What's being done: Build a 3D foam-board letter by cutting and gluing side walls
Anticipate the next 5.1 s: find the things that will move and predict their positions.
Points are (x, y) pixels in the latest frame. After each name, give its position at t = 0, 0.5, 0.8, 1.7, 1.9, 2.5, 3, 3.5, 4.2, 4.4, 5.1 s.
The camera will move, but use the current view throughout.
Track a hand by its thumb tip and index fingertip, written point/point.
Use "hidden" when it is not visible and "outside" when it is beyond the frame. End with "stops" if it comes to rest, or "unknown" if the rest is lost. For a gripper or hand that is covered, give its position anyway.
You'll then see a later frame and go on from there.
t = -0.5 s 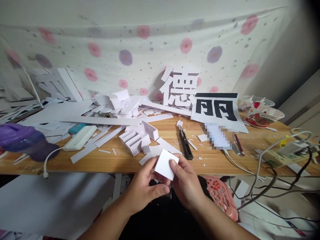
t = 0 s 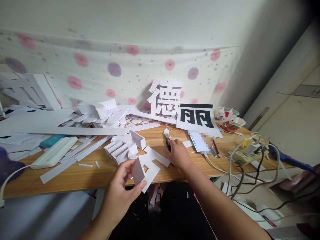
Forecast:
black utility knife: (169, 143) (167, 158) (162, 177) (165, 183) (172, 193) (177, 189) (165, 175) (167, 174) (160, 181) (162, 176) (159, 192)
small white foam square: (138, 171) (138, 177) (140, 180) (147, 197) (153, 213) (139, 208) (143, 197) (141, 184) (142, 201) (142, 188) (140, 194)
left hand: (145, 177)/(136, 162) (141, 186)/(137, 165) (145, 190)/(140, 167) (151, 215)/(147, 181) (157, 237)/(155, 195) (134, 226)/(143, 184) (141, 198)/(143, 179) (137, 184)/(138, 186) (135, 185)/(153, 190) (139, 200)/(149, 180) (147, 210)/(145, 180)
right hand: (165, 149)/(167, 146) (171, 168)/(172, 161) (166, 180)/(156, 168) (169, 178)/(164, 178) (175, 189)/(171, 189) (169, 193)/(169, 197) (151, 186)/(155, 194) (154, 187)/(154, 190) (153, 191)/(157, 194) (158, 181)/(157, 178) (166, 190)/(163, 188)

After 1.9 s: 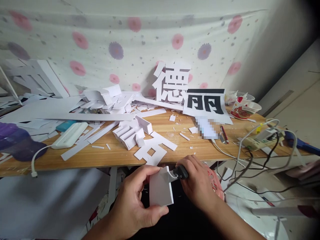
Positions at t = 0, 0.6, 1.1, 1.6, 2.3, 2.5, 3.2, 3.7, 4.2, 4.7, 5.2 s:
black utility knife: (179, 172) (184, 168) (173, 155) (175, 154) (167, 160) (169, 157) (166, 171) (169, 171) (168, 168) (169, 170) (174, 162)
small white foam square: (161, 187) (148, 182) (151, 174) (149, 163) (150, 178) (150, 167) (148, 171) (149, 172) (150, 175) stops
left hand: (165, 206)/(162, 172) (144, 196)/(151, 163) (149, 175)/(150, 159) (145, 163)/(146, 165) (143, 163)/(160, 169) (148, 176)/(156, 160) (156, 184)/(153, 160) (158, 184)/(153, 160) (158, 188)/(154, 162) (159, 190)/(154, 163) (160, 191)/(156, 164)
right hand: (181, 169)/(177, 169) (176, 171)/(176, 175) (158, 165)/(162, 172) (161, 166)/(161, 168) (160, 170)/(164, 172) (164, 161)/(163, 159) (172, 170)/(170, 167) (174, 168)/(172, 168) (175, 166)/(172, 166) (173, 169)/(171, 169) (177, 163)/(176, 165)

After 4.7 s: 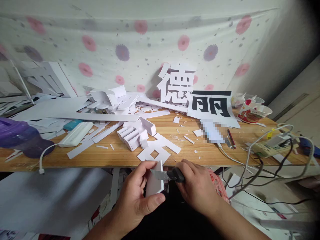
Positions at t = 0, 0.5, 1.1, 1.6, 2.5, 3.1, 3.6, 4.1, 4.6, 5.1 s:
black utility knife: (173, 175) (179, 166) (181, 158) (175, 158) (172, 173) (173, 169) (176, 159) (190, 139) (195, 143) (195, 143)
small white foam square: (154, 180) (155, 180) (155, 177) (155, 174) (152, 174) (155, 179) (158, 184) (146, 167) (152, 167) (146, 164)
left hand: (163, 195)/(158, 166) (164, 197)/(160, 168) (166, 190)/(158, 164) (145, 168)/(153, 160) (157, 186)/(159, 160) (161, 196)/(160, 165) (164, 204)/(162, 166) (146, 174)/(147, 154) (157, 186)/(144, 149) (151, 174)/(149, 153)
right hand: (178, 173)/(176, 173) (181, 167)/(181, 169) (180, 161)/(180, 164) (163, 174)/(169, 174) (175, 172)/(173, 174) (177, 167)/(175, 169) (180, 160)/(179, 162) (188, 140)/(191, 135) (153, 166)/(152, 160) (168, 150)/(167, 140)

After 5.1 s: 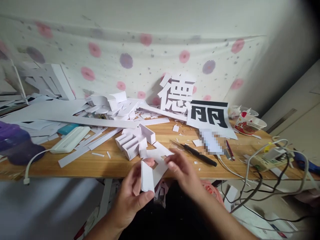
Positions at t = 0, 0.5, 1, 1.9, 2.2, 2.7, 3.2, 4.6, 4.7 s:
black utility knife: (198, 154) (186, 160) (172, 185) (186, 170) (182, 174) (184, 144) (192, 148) stops
small white foam square: (147, 177) (148, 178) (155, 193) (169, 187) (168, 192) (142, 175) (145, 181) (144, 160) (144, 160)
left hand: (153, 189)/(150, 164) (153, 190)/(148, 165) (161, 209)/(156, 176) (173, 198)/(169, 169) (177, 217)/(171, 176) (141, 178)/(144, 160) (139, 185)/(137, 186) (136, 161)/(134, 167) (136, 161)/(134, 167)
right hand: (169, 162)/(168, 150) (183, 161)/(181, 159) (175, 182)/(172, 182) (187, 170)/(188, 172) (180, 171)/(181, 174) (182, 143)/(183, 138) (148, 179)/(149, 181) (159, 165)/(155, 163) (159, 165)/(155, 163)

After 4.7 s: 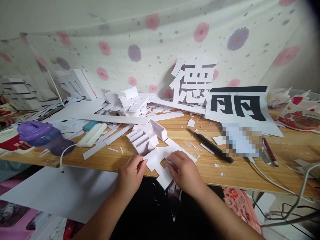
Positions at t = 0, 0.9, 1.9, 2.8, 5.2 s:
left hand: (145, 159)/(143, 165) (145, 166)/(149, 164) (144, 163)/(145, 164) (147, 158)/(146, 164) (149, 160)/(148, 161)
right hand: (170, 165)/(165, 163) (163, 160)/(154, 155) (162, 159)/(149, 147) (161, 158)/(150, 146) unknown

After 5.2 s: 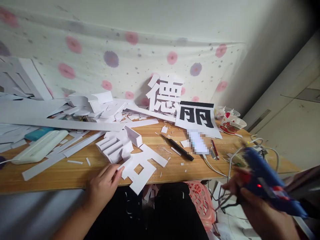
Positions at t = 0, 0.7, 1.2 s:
left hand: (123, 167)/(122, 168) (122, 175)/(127, 175) (122, 175)/(127, 176)

